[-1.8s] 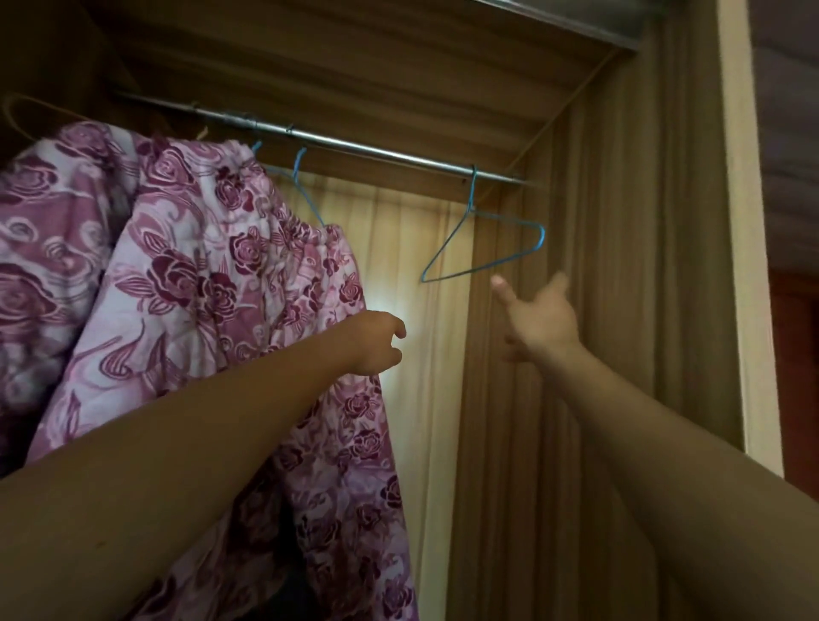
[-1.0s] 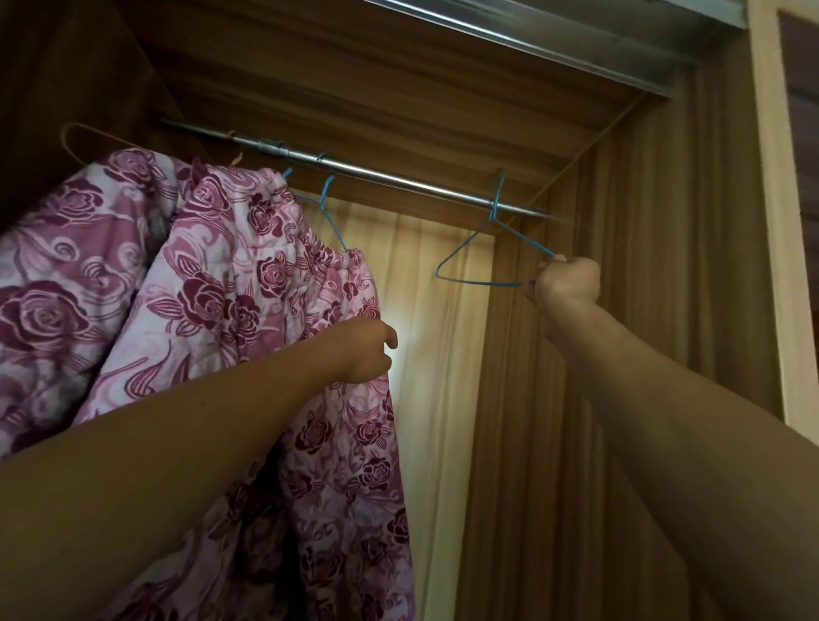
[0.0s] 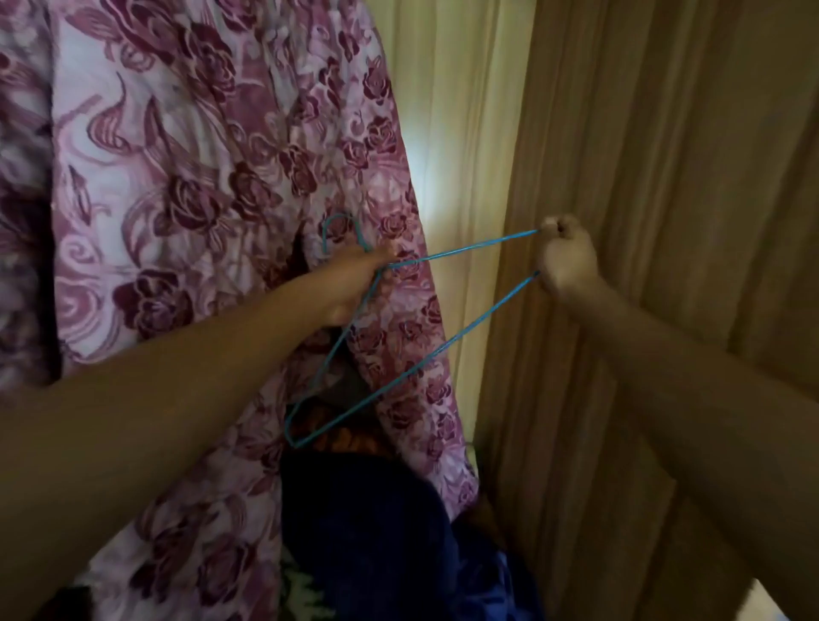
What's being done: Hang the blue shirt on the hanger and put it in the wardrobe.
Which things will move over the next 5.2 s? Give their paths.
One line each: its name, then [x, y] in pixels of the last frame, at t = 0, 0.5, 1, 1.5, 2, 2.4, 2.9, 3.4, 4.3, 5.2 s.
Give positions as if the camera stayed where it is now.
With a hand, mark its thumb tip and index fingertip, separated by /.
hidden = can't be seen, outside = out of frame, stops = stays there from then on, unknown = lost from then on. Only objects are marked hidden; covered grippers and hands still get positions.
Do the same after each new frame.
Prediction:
blue wire hanger: [399, 307] [359, 417] [336, 422] [370, 382] [392, 380] [395, 351] [421, 284] [420, 274] [453, 142] outside
blue short-sleeved shirt: [390, 538] [390, 538] [424, 532] [452, 509] [453, 485] [452, 464] [442, 429] [413, 404] [464, 330] [558, 174]
left hand: [394, 251]/[392, 268] [373, 372]/[378, 374] [353, 367]/[350, 375] [384, 329]/[373, 344] [419, 324]/[424, 337] [404, 363]/[408, 374] [386, 428]/[404, 412] [325, 298]/[328, 294] [444, 202]/[430, 206] [532, 11]/outside
right hand: [547, 223]/[535, 234] [430, 513]/[454, 512] [461, 448]/[467, 452] [481, 366]/[510, 363] [447, 323]/[459, 334] [464, 313]/[471, 328] [483, 261]/[487, 281] [490, 255]/[493, 277] [527, 189]/[521, 198] outside

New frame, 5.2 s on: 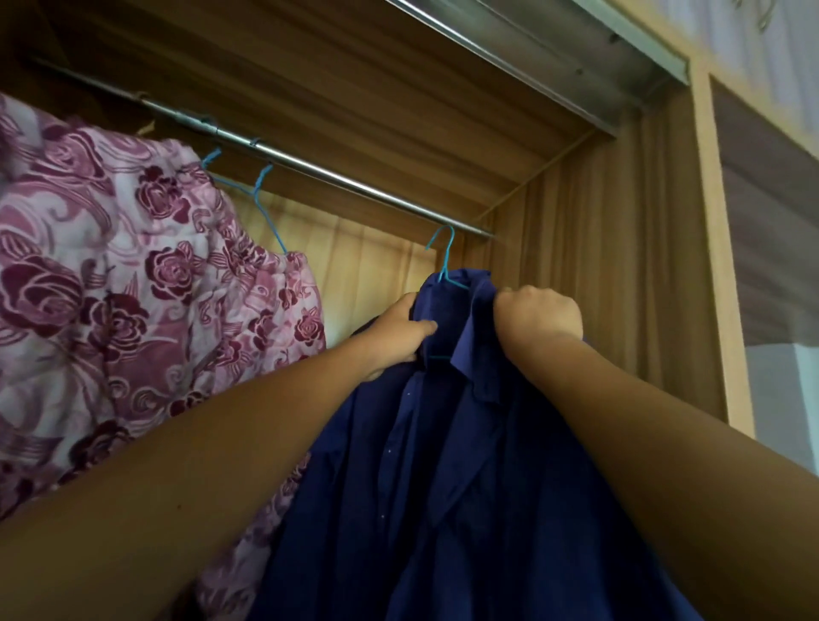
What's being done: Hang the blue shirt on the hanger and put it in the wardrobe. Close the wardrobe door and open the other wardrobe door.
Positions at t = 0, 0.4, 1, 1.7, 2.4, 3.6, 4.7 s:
blue wire hanger: [444, 273] [457, 229] [447, 256] [446, 258] hidden hidden hidden
blue short-sleeved shirt: [467, 467] [467, 403] [453, 442] [486, 572] stops
left hand: [436, 324]/[442, 306] [467, 304]/[446, 252] [407, 341]/[413, 310] [251, 553]/[240, 543] unknown
right hand: [517, 307]/[510, 300] [511, 261]/[505, 256] [483, 304]/[482, 287] [335, 562]/[355, 552] outside unknown

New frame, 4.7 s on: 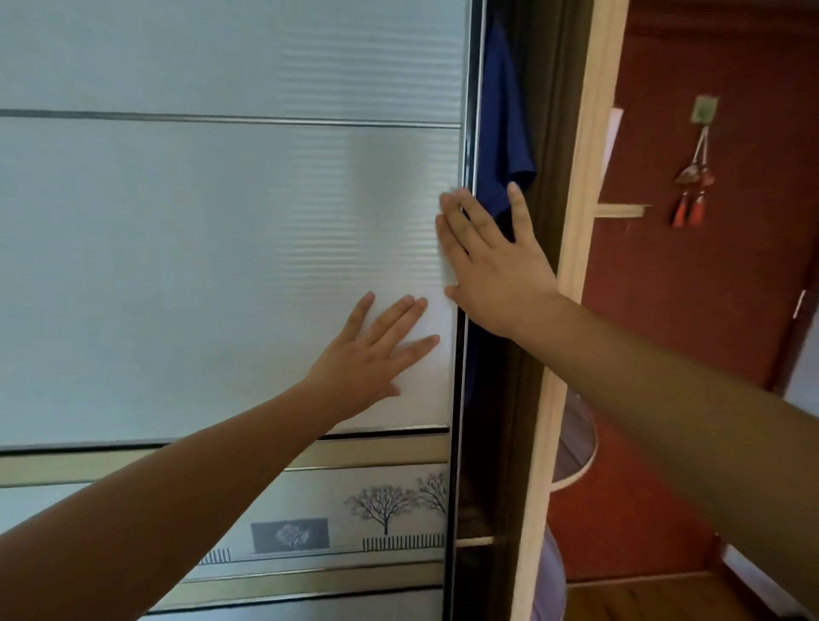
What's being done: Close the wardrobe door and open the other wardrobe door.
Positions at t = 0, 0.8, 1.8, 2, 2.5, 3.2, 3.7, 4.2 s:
white sliding wardrobe door: [230, 282] [278, 276] [30, 384] stops
left hand: [391, 388]/[427, 327] [442, 385]/[481, 330] outside outside outside outside outside outside
right hand: [447, 278]/[446, 211] [517, 278]/[513, 214] [23, 509]/[46, 476] outside outside outside outside outside

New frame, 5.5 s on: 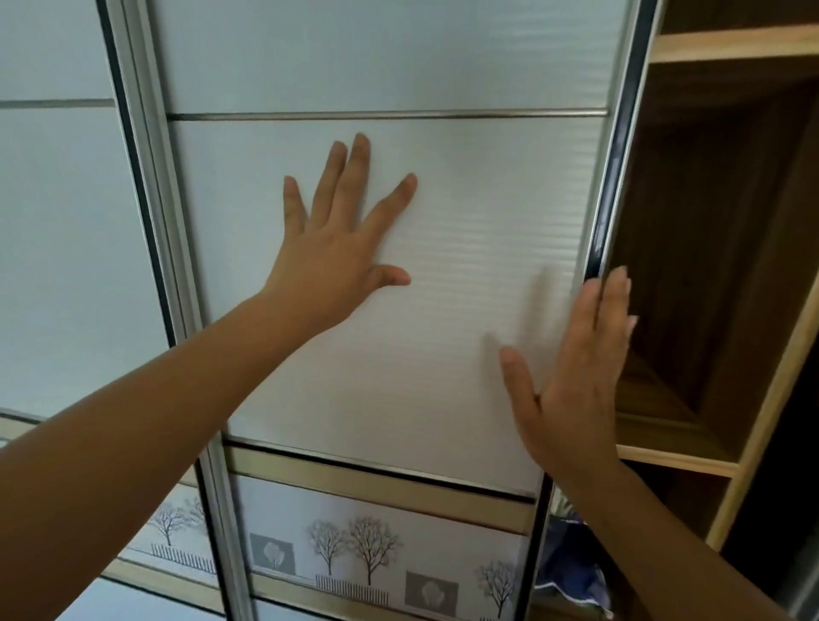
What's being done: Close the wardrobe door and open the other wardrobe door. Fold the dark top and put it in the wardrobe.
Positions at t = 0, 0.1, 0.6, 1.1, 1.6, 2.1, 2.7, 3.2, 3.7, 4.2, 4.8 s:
white sliding wardrobe door: [390, 320] [379, 317] [332, 319] [275, 318] [235, 324] [223, 330] [225, 367] [225, 367] hidden hidden hidden
left hand: [408, 273]/[402, 175] [390, 272]/[384, 173] [413, 228]/[393, 140] [344, 234]/[322, 143] [277, 229]/[251, 149] [263, 222]/[231, 146] [307, 254]/[316, 212] [424, 347]/[418, 325] [483, 371]/[467, 362] [686, 518]/[669, 490] unknown
right hand: [509, 339]/[592, 276] [512, 324]/[589, 271] [424, 333]/[457, 282] [334, 332]/[360, 282] [269, 326]/[293, 279] [251, 323]/[276, 278] [375, 338]/[379, 319] [547, 383]/[552, 373] [611, 421]/[621, 418] outside unknown

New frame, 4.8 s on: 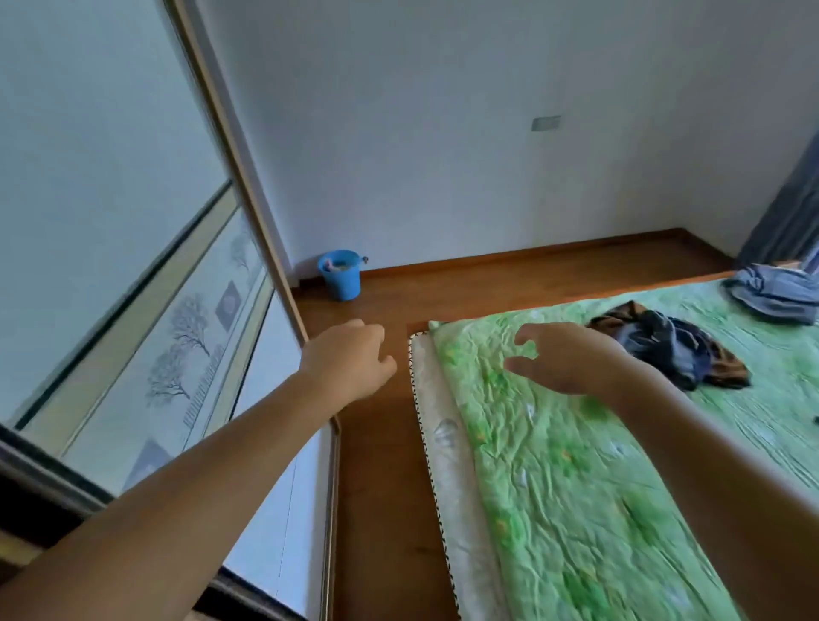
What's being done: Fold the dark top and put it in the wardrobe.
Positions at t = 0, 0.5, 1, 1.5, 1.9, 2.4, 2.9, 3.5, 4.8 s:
left hand: [393, 353]/[378, 344] [592, 384]/[586, 367] [709, 581]/[714, 565] [675, 549]/[677, 530] [558, 371]/[566, 364] [494, 282]/[501, 278] [451, 243]/[455, 244] [434, 199]/[440, 199] [559, 212]/[569, 215]
right hand: [501, 362]/[513, 342] [675, 430]/[700, 426] outside outside [605, 398]/[632, 406] [523, 295]/[541, 298] [475, 248]/[490, 250] [450, 208]/[461, 211] [558, 220]/[568, 231]

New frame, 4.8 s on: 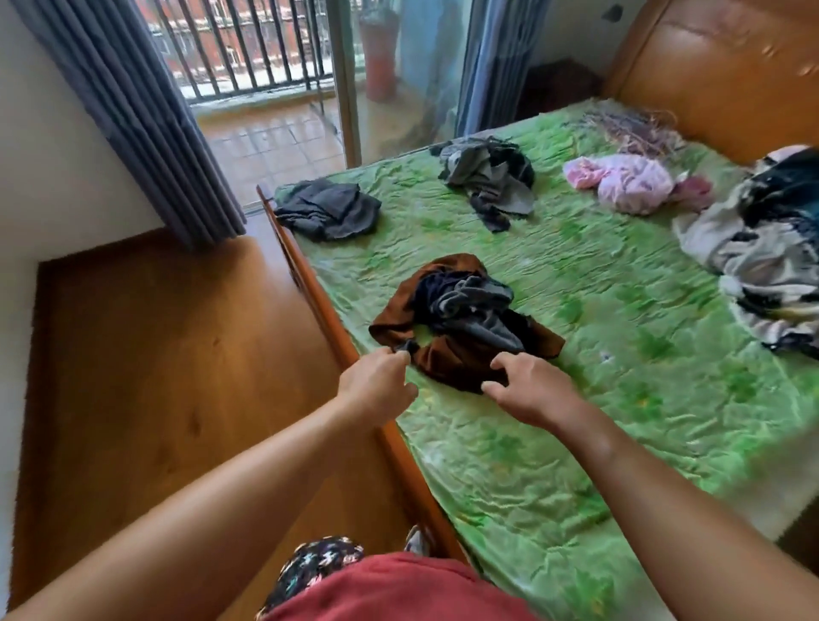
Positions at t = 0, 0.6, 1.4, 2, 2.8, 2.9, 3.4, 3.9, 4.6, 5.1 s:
dark gray and navy top: [468, 310] [468, 310] [467, 301] [484, 279] [630, 225] [652, 246] [659, 313] [654, 299] [718, 238] [769, 262]
left hand: [415, 383]/[405, 364] [446, 289]/[452, 281] [453, 311]/[459, 306] [482, 239]/[493, 234] [616, 107]/[616, 89] [646, 110]/[653, 102] outside [618, 226]/[623, 231] [741, 127]/[815, 73] [780, 22]/[814, 34]
right hand: [482, 381]/[493, 365] [493, 310]/[507, 311] [488, 312]/[487, 298] [506, 258]/[506, 261] [778, 167]/[794, 150] outside outside outside outside outside

